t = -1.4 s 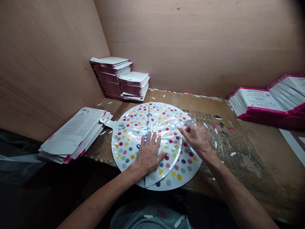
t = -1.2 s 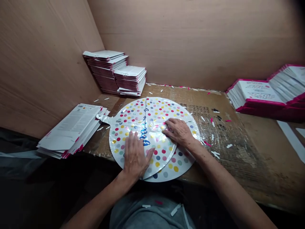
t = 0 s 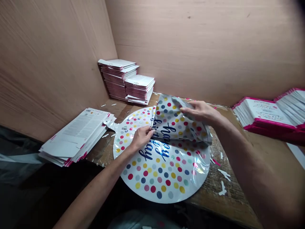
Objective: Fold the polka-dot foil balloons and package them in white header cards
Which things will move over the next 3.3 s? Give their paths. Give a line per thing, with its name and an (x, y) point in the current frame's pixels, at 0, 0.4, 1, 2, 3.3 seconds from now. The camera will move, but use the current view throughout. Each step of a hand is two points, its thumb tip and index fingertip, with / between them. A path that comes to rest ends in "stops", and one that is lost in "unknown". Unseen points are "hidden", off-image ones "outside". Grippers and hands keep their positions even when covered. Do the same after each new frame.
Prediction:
polka-dot foil balloon: (177, 122) (175, 121) (174, 124) (160, 161) (146, 146)
left hand: (155, 133)/(153, 136) (151, 127)/(151, 130) (160, 133)/(155, 124) (141, 158)/(150, 157) (131, 152)/(143, 149)
right hand: (184, 114)/(184, 115) (199, 129)/(197, 133) (181, 138)/(175, 129) (176, 170)/(167, 155) (160, 160)/(152, 156)

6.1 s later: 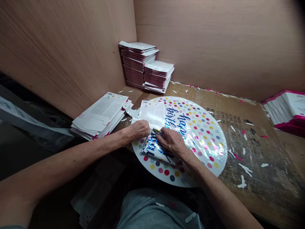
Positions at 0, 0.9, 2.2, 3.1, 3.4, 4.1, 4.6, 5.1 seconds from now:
polka-dot foil balloon: (158, 148) (173, 138) hidden hidden hidden hidden hidden hidden
white header card sleeve: (152, 118) (168, 103) (175, 128) (192, 147) (192, 148) (197, 151) (196, 148) (205, 151)
right hand: (159, 136)/(161, 136) (184, 124)/(184, 131) (175, 152)/(169, 143) (202, 166)/(196, 162) (196, 162)/(195, 163) (211, 198)/(211, 184) (209, 169)/(205, 166) (224, 187)/(222, 180)

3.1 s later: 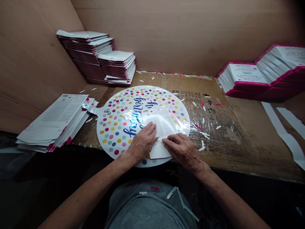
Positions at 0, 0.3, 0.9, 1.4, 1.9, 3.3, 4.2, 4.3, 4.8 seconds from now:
polka-dot foil balloon: (143, 125) (143, 125) (143, 125) (143, 125) (143, 125) (143, 125) (134, 124) (139, 125) (145, 125)
white header card sleeve: (159, 131) (160, 132) (164, 133) (164, 130) (169, 131) (114, 58) (117, 55) stops
left hand: (157, 137)/(159, 130) (156, 139)/(158, 131) (158, 139)/(161, 134) (157, 145)/(152, 149) (159, 144)/(150, 141) (102, 53)/(99, 56) (98, 129)/(103, 125) (95, 120)/(102, 117) (105, 118)/(103, 117)
right hand: (167, 144)/(163, 142) (162, 143)/(163, 144) (176, 169)/(175, 157) (172, 145)/(171, 144) (183, 156)/(179, 151) unknown

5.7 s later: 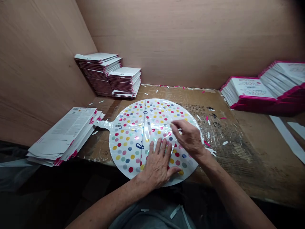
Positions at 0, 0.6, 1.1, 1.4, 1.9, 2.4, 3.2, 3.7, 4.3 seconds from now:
polka-dot foil balloon: (164, 140) (170, 141) (172, 141) (172, 116) (168, 118) (170, 119) (143, 143) (131, 132) (131, 132)
left hand: (181, 168)/(171, 144) (155, 172)/(146, 181) (155, 140)/(157, 131) (148, 126)/(147, 132) (148, 122)/(146, 113) (154, 124)/(146, 116) (125, 153)/(129, 147) (116, 144)/(116, 139) (115, 136)/(121, 132)
right hand: (171, 126)/(171, 125) (173, 133)/(172, 126) (184, 162)/(172, 152) (172, 107)/(176, 110) (191, 119)/(192, 118) (182, 129)/(177, 129) (154, 149)/(145, 144) (136, 127)/(145, 131) (126, 144)/(125, 143)

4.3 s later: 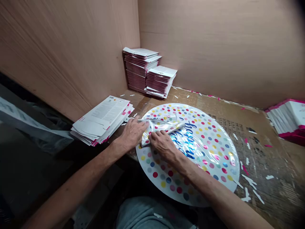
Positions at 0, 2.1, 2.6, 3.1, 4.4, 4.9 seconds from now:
polka-dot foil balloon: (160, 130) (185, 149) (164, 161) (162, 163) (188, 157) (172, 145)
white header card sleeve: (101, 116) (133, 126) (152, 129) (151, 132) (180, 120) (164, 117)
left hand: (146, 131)/(151, 129) (160, 117)/(152, 119) (151, 142)/(152, 137) (148, 143)/(147, 140) (175, 141)/(178, 137) (156, 132)/(181, 127)
right hand: (154, 142)/(151, 140) (187, 137)/(190, 142) (165, 146)/(169, 152) (163, 147)/(166, 151) (190, 173)/(185, 159) (170, 155)/(166, 139)

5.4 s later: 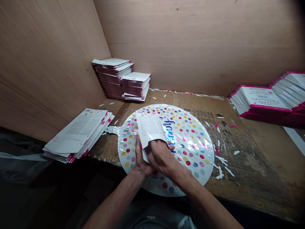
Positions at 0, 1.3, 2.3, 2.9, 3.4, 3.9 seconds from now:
white header card sleeve: (151, 130) (181, 152) (189, 153) (168, 132) (158, 112) (132, 76)
left hand: (143, 133)/(166, 137) (177, 153)/(179, 147) (178, 165)/(171, 156) (164, 144)/(162, 142) (140, 118)/(141, 127) (126, 78)/(123, 83)
right hand: (153, 159)/(149, 143) (195, 196)/(204, 196) (205, 184)/(203, 175) (165, 150)/(167, 151) (151, 135)/(152, 140) (157, 146)/(151, 144)

